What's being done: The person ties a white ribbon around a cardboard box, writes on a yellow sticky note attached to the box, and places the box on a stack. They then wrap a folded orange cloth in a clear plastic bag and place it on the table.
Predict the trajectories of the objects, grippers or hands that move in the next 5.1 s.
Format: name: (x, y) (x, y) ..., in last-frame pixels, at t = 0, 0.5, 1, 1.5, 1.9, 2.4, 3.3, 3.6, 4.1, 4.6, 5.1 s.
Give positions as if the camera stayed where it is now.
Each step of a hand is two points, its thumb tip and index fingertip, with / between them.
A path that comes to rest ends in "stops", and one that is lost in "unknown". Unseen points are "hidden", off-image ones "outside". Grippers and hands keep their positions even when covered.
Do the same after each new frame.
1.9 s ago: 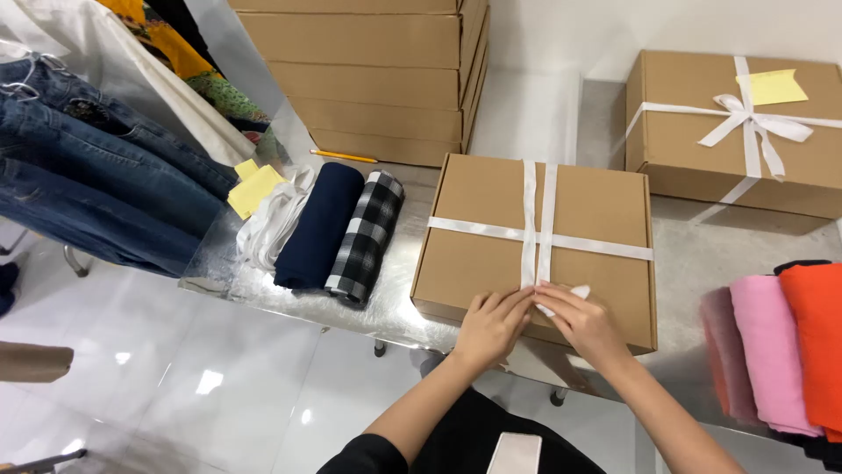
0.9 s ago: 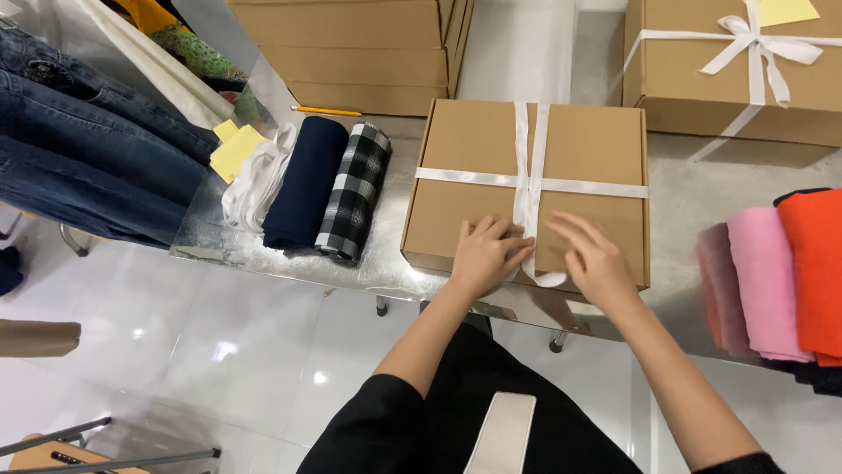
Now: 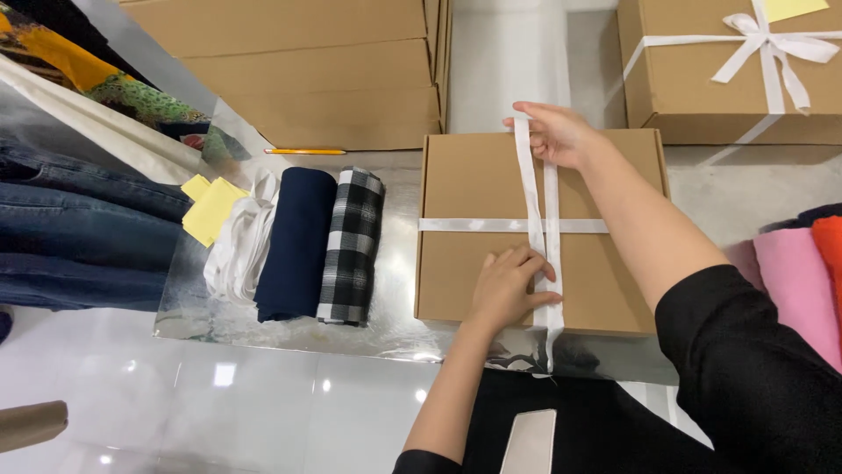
left hand: (556, 300)/(547, 281) (557, 304)/(550, 280) (561, 300)/(555, 278) (560, 299)/(555, 273) (544, 257)/(524, 234) (537, 254)/(527, 256) (537, 253)/(523, 238) (539, 253)/(526, 240) (534, 248)/(527, 238) (528, 248)/(523, 235) (551, 250)/(546, 232)
right hand: (520, 105)/(515, 105) (568, 122)/(543, 113) (552, 146)/(543, 129) (547, 173)/(540, 153) (550, 179)/(542, 162) (562, 181)/(547, 168) (585, 236)/(583, 216) (564, 332)/(549, 311) (631, 142)/(622, 136) (551, 166)/(558, 161) (552, 202)/(556, 196)

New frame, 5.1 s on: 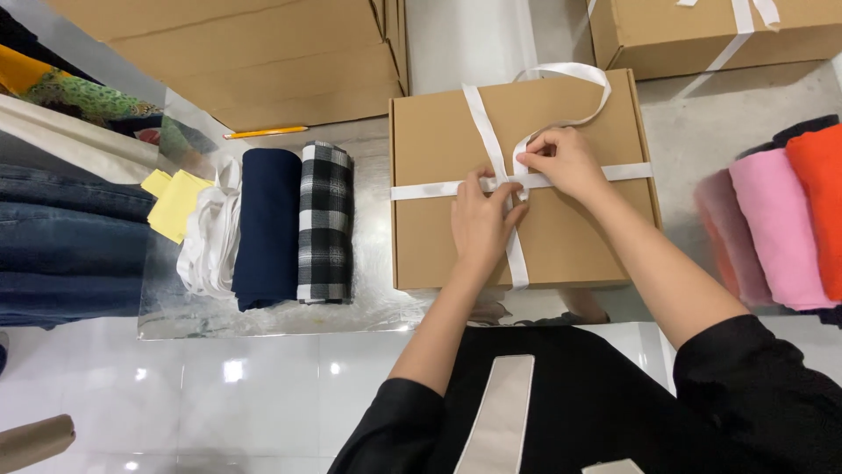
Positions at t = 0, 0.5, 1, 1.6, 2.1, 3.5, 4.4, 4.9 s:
left hand: (522, 209)/(516, 192) (522, 201)/(517, 201) (511, 227)/(488, 206) (511, 219)/(500, 220) (488, 252)/(486, 250) (504, 197)/(497, 197) (504, 106)/(482, 82) (525, 214)/(509, 193)
right hand: (521, 160)/(525, 153) (524, 219)/(522, 212) (546, 288)/(539, 290) (540, 224)/(533, 212) (486, 163)/(482, 164) (523, 235)/(509, 226) (491, 121)/(502, 132) (486, 83)/(493, 81)

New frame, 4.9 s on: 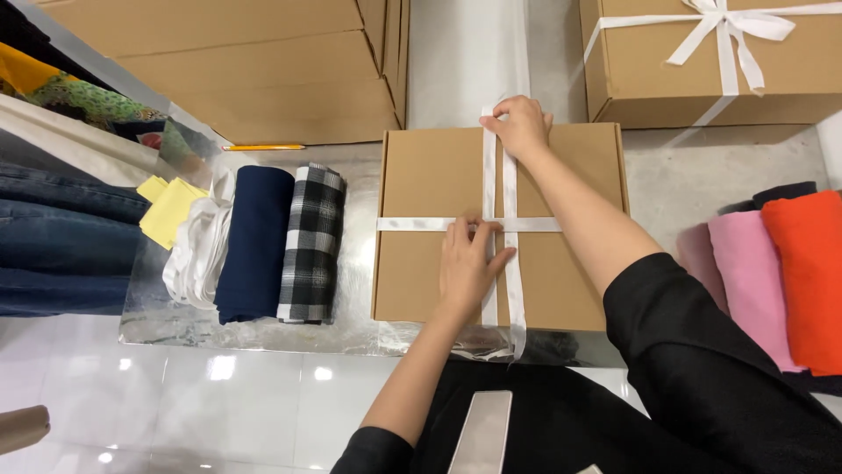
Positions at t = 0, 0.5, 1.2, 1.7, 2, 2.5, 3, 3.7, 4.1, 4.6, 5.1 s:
white ribbon: (500, 224) (502, 223) (500, 227) (500, 234) (501, 237) (496, 245) (495, 245) (494, 235) stops
left hand: (510, 253)/(496, 231) (512, 249)/(498, 231) (510, 250)/(492, 226) (488, 258)/(476, 229) (488, 257)/(477, 231) (492, 264)/(485, 263) (502, 261)/(488, 267) (502, 259)/(491, 263) (502, 258)/(492, 260) (501, 255)/(495, 268) (486, 251)/(483, 254)
right hand: (483, 120)/(491, 118) (537, 218)/(531, 215) (515, 332)/(503, 299) (528, 321)/(505, 318) (535, 327)/(512, 327) (510, 344)/(499, 346) (515, 315)/(497, 305) (479, 187)/(494, 167) (480, 184)/(485, 191) (492, 172)/(494, 178) (522, 168)/(523, 178)

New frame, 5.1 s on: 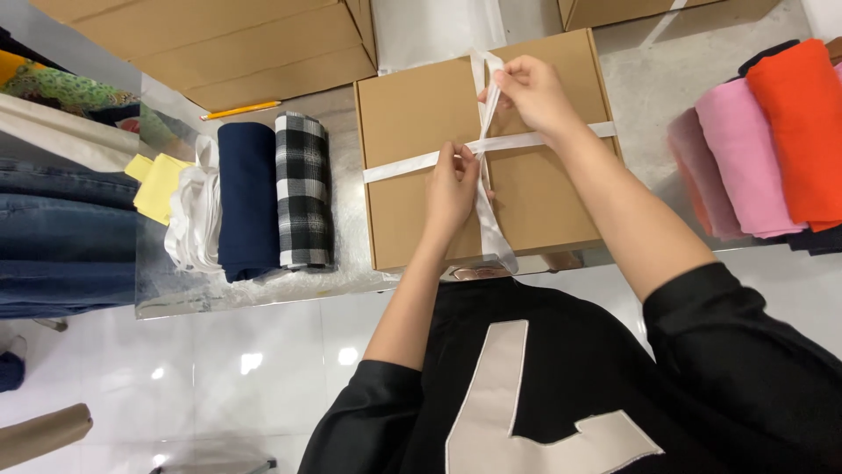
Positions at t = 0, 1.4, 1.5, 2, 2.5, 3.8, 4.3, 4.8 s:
white ribbon: (482, 145) (486, 173) (487, 174) (488, 175) (486, 180) (482, 196) (490, 219) (489, 217)
flat brown cardboard box: (487, 150) (487, 150) (487, 150) (487, 150) (487, 150) (481, 195) (490, 208) (490, 209)
left hand: (472, 162)/(470, 164) (469, 180)/(489, 176) (470, 182)/(491, 179) (473, 184)/(488, 182) (469, 184)/(494, 184) (485, 154)/(480, 177) (493, 198)/(495, 209) (496, 197)/(502, 206)
right hand: (495, 70)/(498, 81) (522, 178)/(535, 168) (519, 188)/(528, 177) (510, 183)/(519, 176) (520, 196)/(517, 202) (515, 162)/(519, 181) (507, 190)/(507, 209) (505, 198)/(497, 202)

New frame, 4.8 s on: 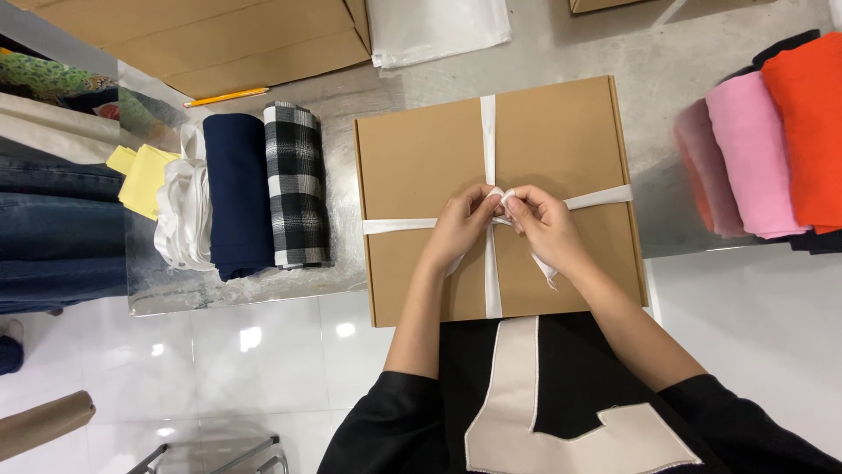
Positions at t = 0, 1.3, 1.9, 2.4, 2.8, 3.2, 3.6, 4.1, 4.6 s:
left hand: (501, 196)/(507, 205) (506, 203)/(510, 194) (499, 201)/(487, 182) (505, 208)/(508, 196) (512, 224)/(519, 222) (498, 227)/(503, 226) (500, 218)/(511, 213) (505, 217)/(516, 212) (509, 219)/(515, 215)
right hand: (511, 197)/(502, 201) (498, 212)/(485, 194) (497, 217)/(509, 186) (507, 218)/(511, 198) (517, 214)/(519, 193) (515, 213)/(514, 193) (522, 209)/(515, 203) (525, 212)/(515, 208) (527, 208)/(523, 204)

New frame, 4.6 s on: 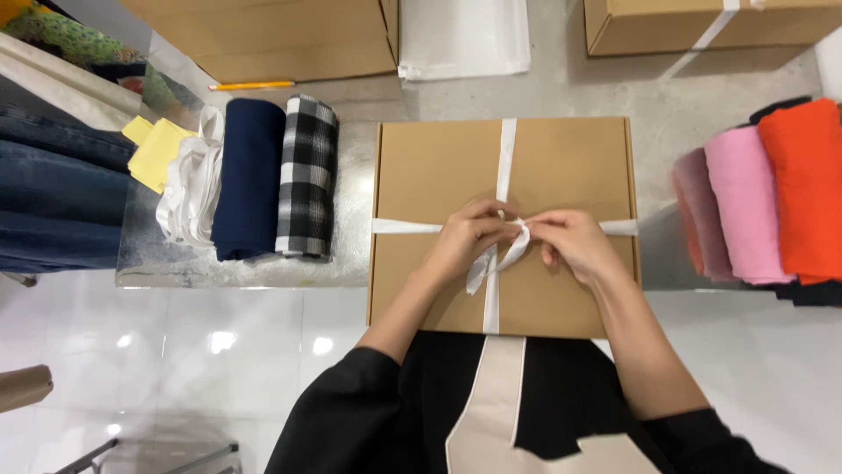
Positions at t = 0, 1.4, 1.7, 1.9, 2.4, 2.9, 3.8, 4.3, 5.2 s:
left hand: (512, 235)/(518, 231) (533, 249)/(535, 243) (483, 229)/(481, 214) (487, 227)/(486, 216) (487, 236)/(490, 229) (499, 234)/(496, 220) (511, 223)/(505, 219) (510, 221)/(502, 218) (492, 233)/(493, 219)
right hand: (529, 228)/(525, 225) (512, 193)/(507, 183) (541, 249)/(550, 234) (553, 250)/(559, 240) (548, 204)/(548, 198) (542, 205)/(553, 182) (524, 240)/(531, 234) (523, 255)/(525, 252) (507, 230)/(501, 221)

